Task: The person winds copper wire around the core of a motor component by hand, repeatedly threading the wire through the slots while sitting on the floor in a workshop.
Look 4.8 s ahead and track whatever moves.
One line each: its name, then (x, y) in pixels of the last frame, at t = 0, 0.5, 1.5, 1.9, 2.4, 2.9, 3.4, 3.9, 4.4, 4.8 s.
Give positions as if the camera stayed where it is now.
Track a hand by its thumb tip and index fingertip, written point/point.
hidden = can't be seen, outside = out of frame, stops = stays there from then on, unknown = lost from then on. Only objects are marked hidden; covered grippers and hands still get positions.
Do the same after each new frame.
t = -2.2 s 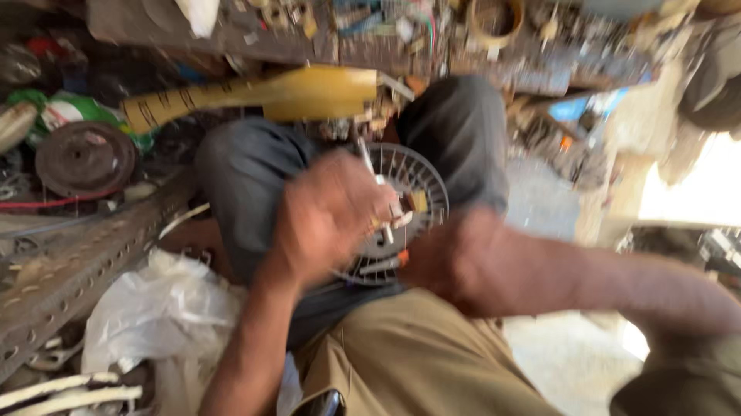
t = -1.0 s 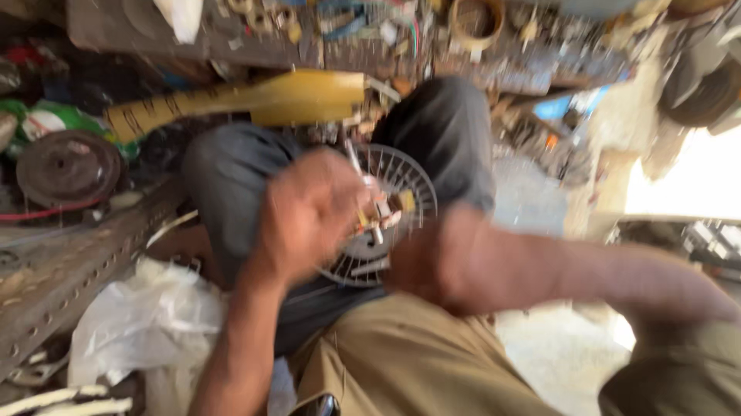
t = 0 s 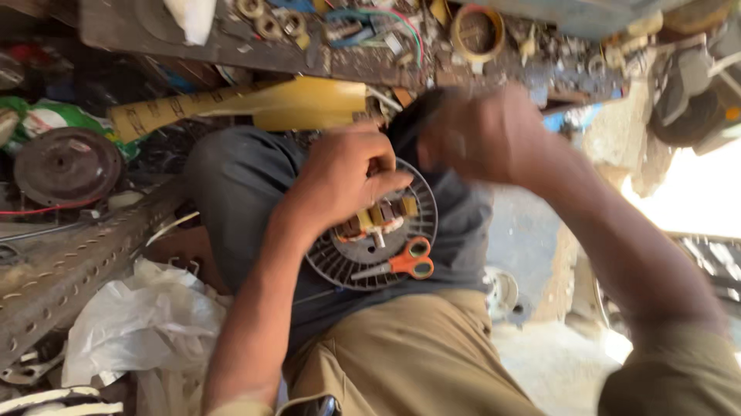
thin copper wire: (315, 296) hidden hidden (313, 286) (319, 306) (348, 248) (377, 187) (409, 122) (319, 278) (314, 300)
left hand: (406, 182)/(384, 170) (388, 177)/(370, 177) (394, 242)/(385, 247) (388, 185)/(383, 177) (406, 187)/(390, 179) (377, 195)/(362, 194) (384, 207)/(371, 212) (407, 255)/(400, 247) (384, 219)/(383, 210) (401, 172)/(386, 163)
right hand: (434, 149)/(439, 145) (397, 140)/(401, 133) (404, 192)/(409, 189) (444, 235)/(442, 234) (432, 183)/(429, 177) (392, 134)/(386, 129) (379, 146)/(374, 143) (409, 189)/(393, 187) (431, 255)/(413, 252) (431, 152)/(432, 143)

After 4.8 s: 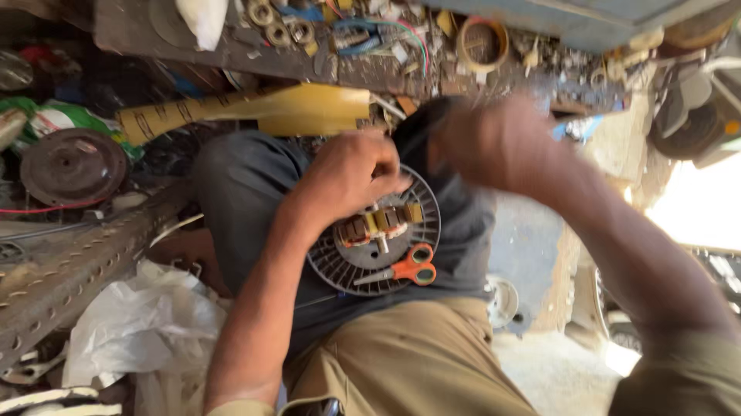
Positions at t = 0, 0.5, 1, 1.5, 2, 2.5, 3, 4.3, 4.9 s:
thin copper wire: (315, 302) hidden hidden hidden hidden (316, 285) (314, 302) (307, 284) (316, 293)
left hand: (406, 174)/(390, 165) (389, 187)/(372, 185) (390, 221)/(379, 226) (398, 263)/(401, 252) (394, 218)/(397, 205) (396, 169)/(388, 164) (404, 177)/(384, 167) (376, 172)/(372, 168) (383, 184)/(380, 180)
right hand: (436, 154)/(437, 146) (405, 136)/(405, 129) (377, 149)/(375, 143) (405, 206)/(401, 198) (436, 277)/(442, 277) (437, 247)/(437, 247) (436, 182)/(424, 173) (418, 225)/(422, 227) (425, 259)/(427, 255)

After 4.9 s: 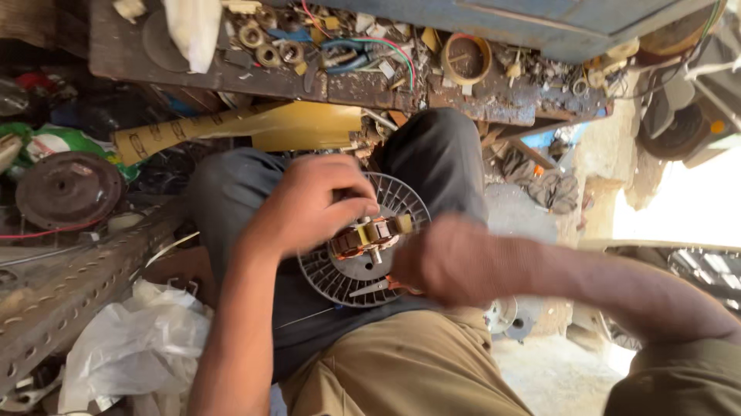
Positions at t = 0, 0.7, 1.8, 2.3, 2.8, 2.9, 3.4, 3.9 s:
left hand: (372, 205)/(368, 202) (395, 256)/(392, 248) (375, 198)/(369, 193) (386, 215)/(376, 204) (380, 194)/(361, 188) (380, 211)/(373, 201) (389, 192)/(373, 191) (367, 231)/(354, 227)
right hand: (416, 278)/(417, 274) (420, 281)/(410, 276) (440, 253)/(444, 257) (425, 227)/(408, 212) (403, 159)/(413, 159) (424, 236)/(403, 228) (410, 151)/(405, 150) (381, 158)/(376, 159)

